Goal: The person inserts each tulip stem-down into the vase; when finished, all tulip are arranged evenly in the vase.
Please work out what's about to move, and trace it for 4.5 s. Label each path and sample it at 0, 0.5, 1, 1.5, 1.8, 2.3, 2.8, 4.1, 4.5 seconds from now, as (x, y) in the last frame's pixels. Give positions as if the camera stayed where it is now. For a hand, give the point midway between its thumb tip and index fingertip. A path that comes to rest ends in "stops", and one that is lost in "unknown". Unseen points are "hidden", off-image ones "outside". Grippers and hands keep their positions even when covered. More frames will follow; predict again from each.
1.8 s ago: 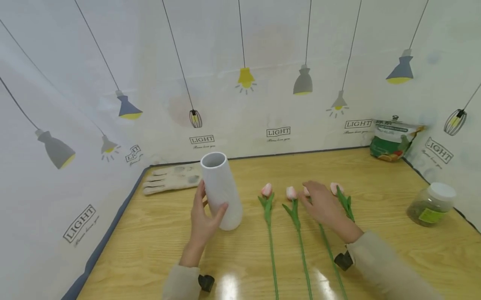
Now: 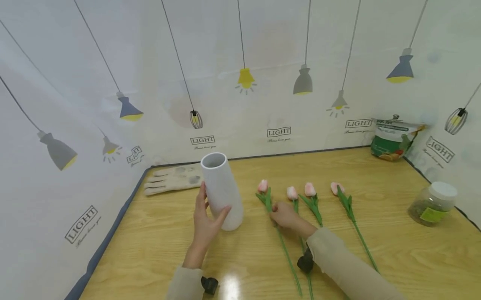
pink tulip with green stem: (269, 209) (269, 206) (266, 195) (283, 171) (285, 166) (281, 153) (276, 146) (242, 64) (245, 53)
right hand: (270, 212) (269, 210) (266, 195) (280, 175) (283, 169) (279, 155) (273, 149) (239, 74) (241, 62)

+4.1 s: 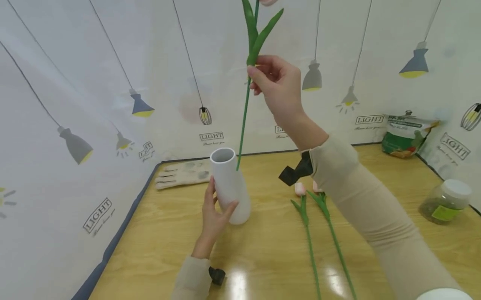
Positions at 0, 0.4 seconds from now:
pink tulip with green stem: (252, 62) (255, 50)
right hand: (249, 71) (250, 59)

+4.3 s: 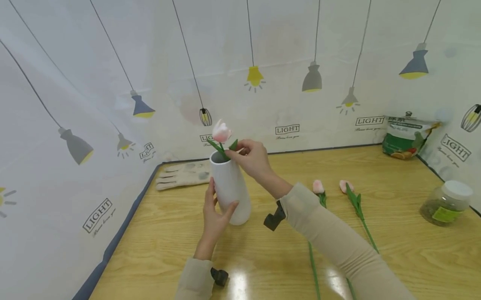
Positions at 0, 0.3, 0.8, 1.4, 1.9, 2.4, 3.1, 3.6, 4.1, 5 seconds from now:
pink tulip with green stem: (310, 245) (310, 245) (310, 245) (306, 219) (305, 215) (304, 215) (303, 204) (305, 185) (309, 168) (296, 150)
right hand: (230, 152) (245, 148) (298, 178) (305, 213) (303, 213) (301, 213) (302, 204) (303, 186) (306, 168) (292, 148)

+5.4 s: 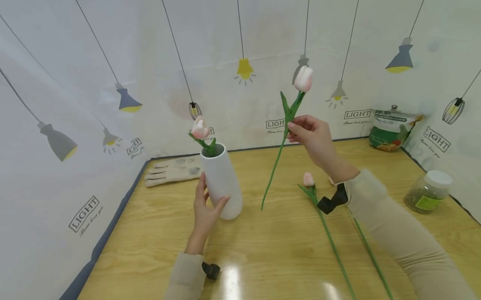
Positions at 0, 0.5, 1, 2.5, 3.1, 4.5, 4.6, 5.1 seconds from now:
pink tulip with green stem: (289, 122) (292, 92) (299, 80) (266, 84) (245, 103) (223, 139) (222, 142) (221, 143)
right hand: (287, 126) (291, 99) (299, 80) (266, 92) (244, 110) (226, 144) stops

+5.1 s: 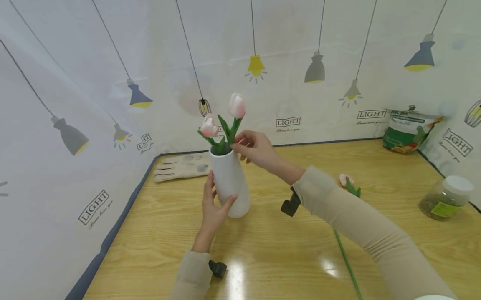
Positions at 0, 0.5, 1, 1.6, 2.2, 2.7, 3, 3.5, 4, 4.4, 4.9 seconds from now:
pink tulip with green stem: (337, 233) (337, 233) (337, 233) (337, 233) (325, 204) (325, 204) (322, 204) (325, 202) (325, 203) (321, 188) (320, 172)
right hand: (233, 146) (232, 143) (255, 146) (307, 182) (326, 204) (326, 204) (324, 206) (320, 203) (320, 203) (316, 185) (316, 165)

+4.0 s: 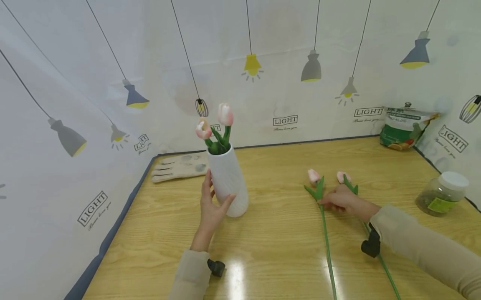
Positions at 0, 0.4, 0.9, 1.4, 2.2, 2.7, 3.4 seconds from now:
pink tulip with green stem: (320, 200) (316, 185) (313, 168) (304, 150) (287, 112) (290, 72) (282, 34)
right hand: (318, 201) (314, 183) (313, 164) (310, 147) (301, 113) (298, 78) (286, 42)

